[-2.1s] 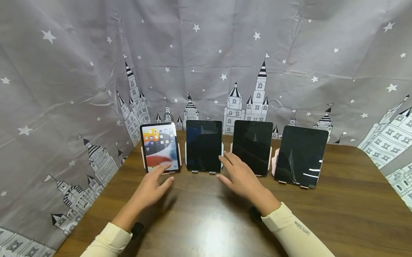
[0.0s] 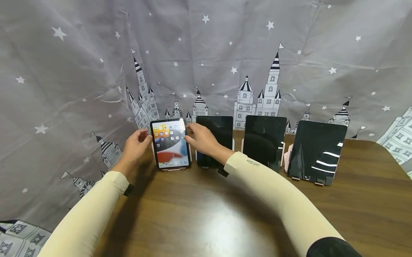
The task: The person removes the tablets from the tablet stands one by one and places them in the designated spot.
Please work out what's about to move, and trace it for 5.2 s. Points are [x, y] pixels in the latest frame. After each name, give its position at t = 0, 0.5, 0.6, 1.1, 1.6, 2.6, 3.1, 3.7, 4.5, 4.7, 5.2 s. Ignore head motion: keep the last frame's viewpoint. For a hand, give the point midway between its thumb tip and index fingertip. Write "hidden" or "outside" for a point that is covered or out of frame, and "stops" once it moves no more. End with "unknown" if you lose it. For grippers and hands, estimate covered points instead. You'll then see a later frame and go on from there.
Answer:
tablet with lit home screen: [171, 144] [170, 144] [171, 144] [170, 145] [169, 145] [170, 149] [171, 162] [167, 171] [164, 189] [163, 192] [162, 197]
left hand: [149, 134] [151, 129] [150, 128] [149, 128] [149, 133] [149, 134] [149, 145] [148, 152] [150, 168] [149, 171] [150, 176]
right hand: [185, 133] [185, 128] [184, 127] [184, 127] [184, 129] [186, 131] [187, 142] [184, 152] [184, 170] [183, 173] [184, 178]

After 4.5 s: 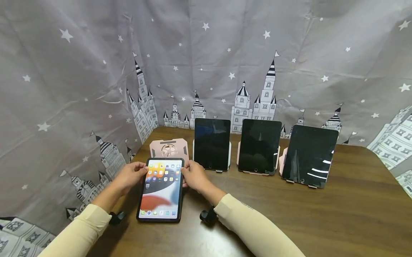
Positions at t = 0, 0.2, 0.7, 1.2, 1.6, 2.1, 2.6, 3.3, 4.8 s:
tablet with lit home screen: [162, 189] [161, 192] [159, 197] [160, 201] [160, 204] stops
left hand: [148, 168] [147, 172] [147, 176] [149, 182] [149, 185] [148, 186] [148, 186] [149, 186] [193, 131]
right hand: [182, 170] [181, 174] [181, 179] [182, 185] [182, 188] [183, 188] [183, 188] [183, 189] [235, 132]

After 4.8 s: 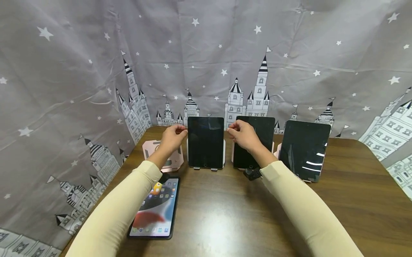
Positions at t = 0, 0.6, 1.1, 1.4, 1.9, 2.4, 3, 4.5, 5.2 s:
black tablet with bluish dark screen: [206, 143] [206, 143] [206, 143] [206, 143] [206, 143] [207, 144] [207, 151] [206, 175] [204, 185]
left hand: [186, 130] [188, 126] [189, 127] [189, 127] [188, 127] [189, 129] [189, 134] [188, 156] [187, 165]
right hand: [229, 130] [224, 126] [223, 128] [223, 128] [223, 128] [225, 129] [226, 134] [225, 156] [224, 166]

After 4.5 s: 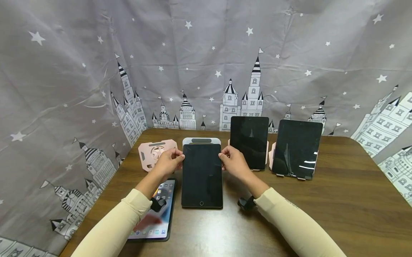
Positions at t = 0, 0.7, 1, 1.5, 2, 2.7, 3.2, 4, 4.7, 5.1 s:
black tablet with bluish dark screen: [202, 176] [200, 186] [200, 189] [199, 196] [197, 201] [196, 204] stops
left hand: [184, 157] [182, 166] [183, 169] [182, 174] [182, 179] [182, 184] [182, 185] [182, 185] [200, 168] [220, 150]
right hand: [220, 156] [220, 166] [220, 169] [220, 176] [219, 182] [219, 186] [219, 186] [219, 187] [231, 172] [258, 153]

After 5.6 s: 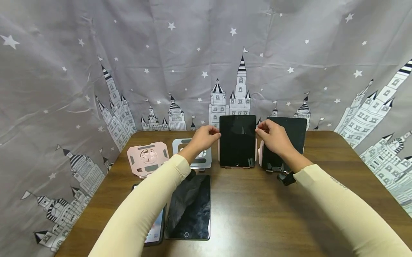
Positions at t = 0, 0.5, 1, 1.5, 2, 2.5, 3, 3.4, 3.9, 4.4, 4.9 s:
black tablet with dark screen: [238, 141] [238, 141] [237, 141] [238, 142] [239, 142] [239, 142] [235, 144] [233, 152] [235, 164] [236, 175] [236, 183]
left hand: [220, 133] [221, 126] [221, 127] [221, 127] [222, 130] [221, 129] [216, 132] [214, 139] [216, 148] [217, 157] [217, 164]
right hand: [258, 129] [259, 123] [257, 123] [258, 126] [258, 128] [259, 128] [256, 131] [255, 136] [256, 147] [258, 157] [258, 164]

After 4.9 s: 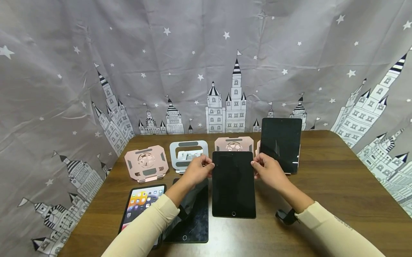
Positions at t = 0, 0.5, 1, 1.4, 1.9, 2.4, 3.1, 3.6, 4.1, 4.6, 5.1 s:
black tablet with dark screen: [233, 184] [234, 195] [234, 204] [234, 207] stops
left hand: [214, 166] [214, 175] [213, 185] [212, 188] [213, 189] [213, 189] [213, 189] [214, 189] [215, 188] [229, 175] [254, 150]
right hand: [254, 164] [253, 174] [253, 184] [252, 186] [252, 187] [252, 187] [252, 188] [252, 188] [252, 187] [260, 174] [290, 146]

